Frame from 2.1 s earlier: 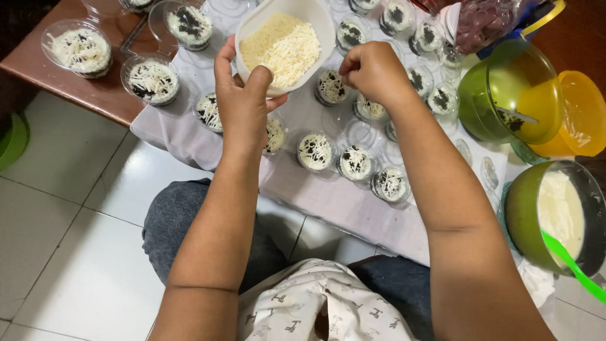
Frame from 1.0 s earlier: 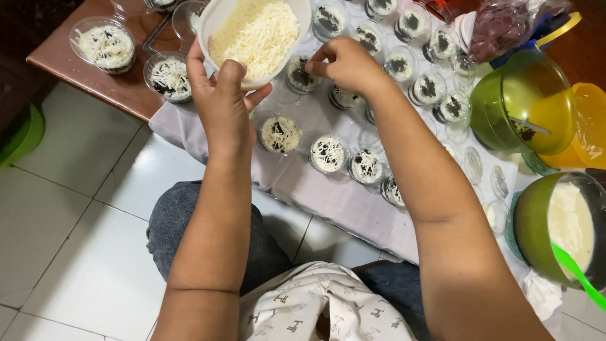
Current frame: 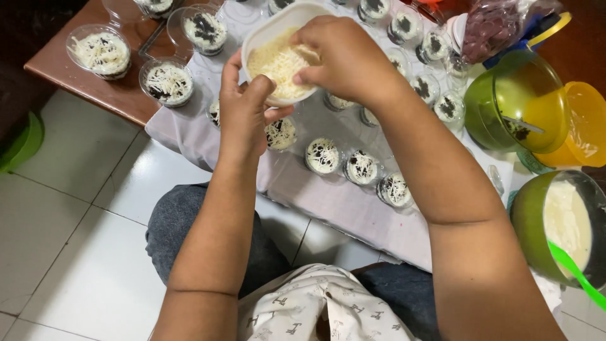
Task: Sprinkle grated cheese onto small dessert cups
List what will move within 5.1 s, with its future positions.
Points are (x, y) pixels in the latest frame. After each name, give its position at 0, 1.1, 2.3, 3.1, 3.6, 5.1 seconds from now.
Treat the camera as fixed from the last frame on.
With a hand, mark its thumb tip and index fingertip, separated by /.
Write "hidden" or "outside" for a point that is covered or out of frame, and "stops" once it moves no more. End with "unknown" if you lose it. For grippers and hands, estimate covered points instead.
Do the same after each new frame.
white plastic tub of grated cheese: (287, 54) (242, 41) (252, 44) (264, 46) (258, 50) (250, 57)
left hand: (266, 86)/(249, 48) (231, 78)/(193, 42) (236, 81)/(202, 43) (249, 85)/(218, 46) (245, 87)/(218, 50) (235, 95)/(209, 54)
right hand: (305, 83)/(298, 43) (321, 59)/(318, 48) (312, 71)/(306, 63) (318, 26)/(315, 13) (285, 51)/(261, 35) (260, 70)/(249, 38)

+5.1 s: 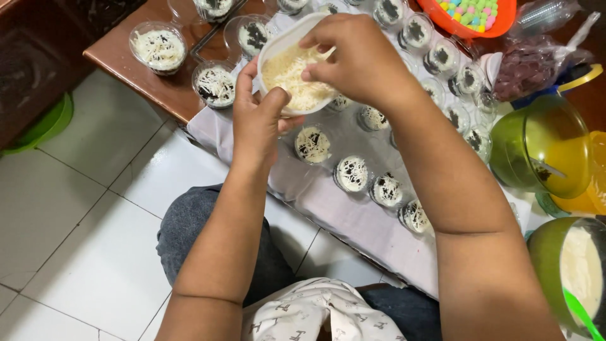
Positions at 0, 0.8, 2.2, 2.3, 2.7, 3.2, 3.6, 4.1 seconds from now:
white plastic tub of grated cheese: (301, 64) (293, 58) (256, 41) (257, 42) (275, 46) (271, 50) (185, 31) (205, 29)
left hand: (281, 98)/(261, 56) (277, 95)/(248, 56) (248, 86)/(204, 49) (249, 87)/(205, 51) (260, 91)/(227, 52) (258, 90)/(227, 54) (195, 83)/(138, 60) (211, 86)/(156, 57)
right hand: (310, 78)/(305, 47) (324, 35)/(319, 20) (330, 58)/(321, 53) (323, 58)/(321, 50) (311, 34)/(307, 18) (279, 64)/(277, 47) (280, 28)/(285, 26) (296, 51)/(308, 59)

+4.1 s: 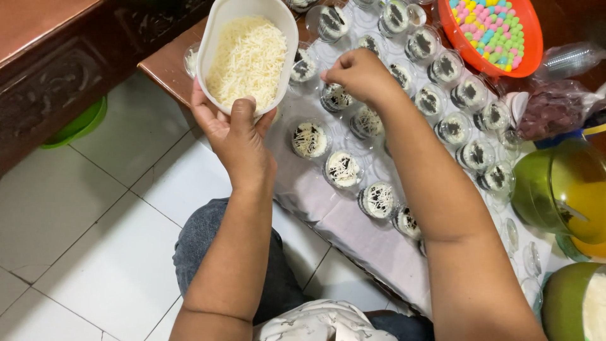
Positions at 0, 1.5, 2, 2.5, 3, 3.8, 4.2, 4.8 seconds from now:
white plastic tub of grated cheese: (247, 55) (281, 72) (239, 60) (242, 60) (244, 60) (242, 63) (244, 64) (263, 67)
left hand: (247, 107)/(199, 78) (273, 116)/(236, 82) (245, 109)/(194, 85) (247, 110)/(196, 82) (249, 112)/(198, 84) (247, 114)/(197, 85) (249, 114)/(199, 85) (265, 117)/(215, 82)
right hand: (324, 76)/(335, 84) (299, 57)/(297, 49) (311, 57)/(299, 54) (302, 54)/(300, 52) (311, 59)/(297, 63) (308, 70)/(298, 61) (316, 62)/(306, 66) (285, 64)/(281, 48)

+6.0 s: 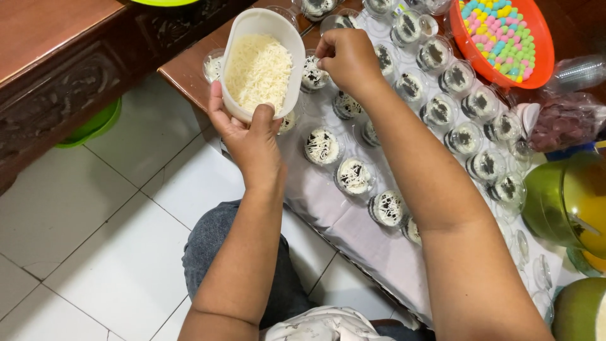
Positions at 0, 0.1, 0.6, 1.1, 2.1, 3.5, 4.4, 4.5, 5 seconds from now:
white plastic tub of grated cheese: (262, 64) (263, 65) (374, 135) (429, 214) (461, 249) (264, 52) (192, 25) stops
left hand: (266, 113)/(215, 83) (267, 112)/(216, 82) (349, 141)/(339, 113) (397, 212)/(403, 181) (444, 244)/(437, 210) (259, 77)/(231, 58) (198, 69)/(153, 58) stops
right hand: (323, 66)/(320, 60) (322, 63)/(317, 59) (396, 138)/(391, 127) (460, 226)/(467, 219) (464, 259)/(460, 254) (274, 45)/(263, 38) (276, 24)/(285, 37) (280, 33)/(283, 41) (299, 48)/(302, 56)

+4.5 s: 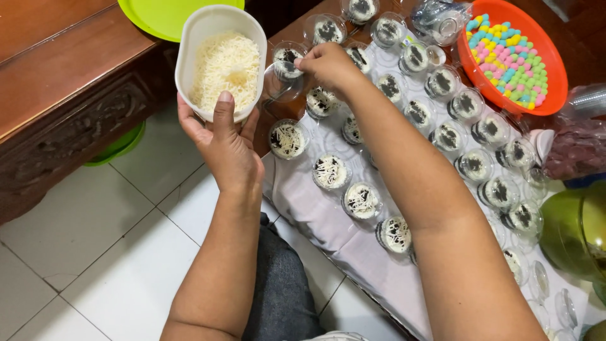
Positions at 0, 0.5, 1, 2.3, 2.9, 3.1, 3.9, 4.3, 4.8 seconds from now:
white plastic tub of grated cheese: (222, 63) (221, 65) (282, 76) (249, 69) (247, 70) (263, 73) (275, 74) (277, 73) (271, 72)
clear dessert cup with hinged lid: (322, 101) (322, 100) hidden (325, 114) stops
left hand: (225, 98)/(187, 90) (225, 99)/(184, 91) (270, 103)/(242, 81) (248, 100)/(212, 90) (247, 100)/(210, 92) (257, 99)/(221, 89) (268, 102)/(237, 86) (269, 102)/(236, 87) (264, 103)/(228, 88)
right hand: (299, 64)/(302, 70) (316, 77)/(319, 83) (293, 91)/(283, 84) (299, 56)/(298, 51) (307, 43)/(307, 39) (300, 28)/(300, 19) (301, 77)/(266, 61) (332, 18)/(330, 5) (364, 59)/(369, 63)

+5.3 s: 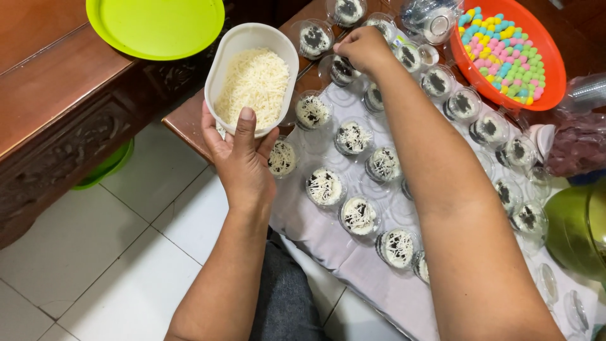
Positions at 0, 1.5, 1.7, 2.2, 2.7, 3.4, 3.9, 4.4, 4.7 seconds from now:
white plastic tub of grated cheese: (252, 79) (465, 264) (460, 248) (468, 246) (455, 221) (230, 123) (237, 113) (240, 115) (269, 121)
clear dessert cup with hinged lid: (314, 40) (314, 40) (314, 40) (314, 40) (314, 40) (314, 40) (314, 34) (309, 32) (302, 42)
left hand: (246, 115)/(210, 100) (444, 256)/(431, 228) (438, 242)/(428, 217) (442, 240)/(433, 213) (428, 220)/(417, 194) (225, 162)/(193, 140) (225, 153)/(199, 130) (230, 155)/(203, 133) (257, 157)/(225, 130)
right hand: (338, 49)/(343, 54) (526, 321)/(531, 314) (534, 329)/(540, 324) (520, 317)/(526, 311) (513, 305)/(518, 300) (317, 75)/(320, 81) (302, 63)/(301, 71) (298, 54)/(303, 58) (293, 93)/(288, 81)

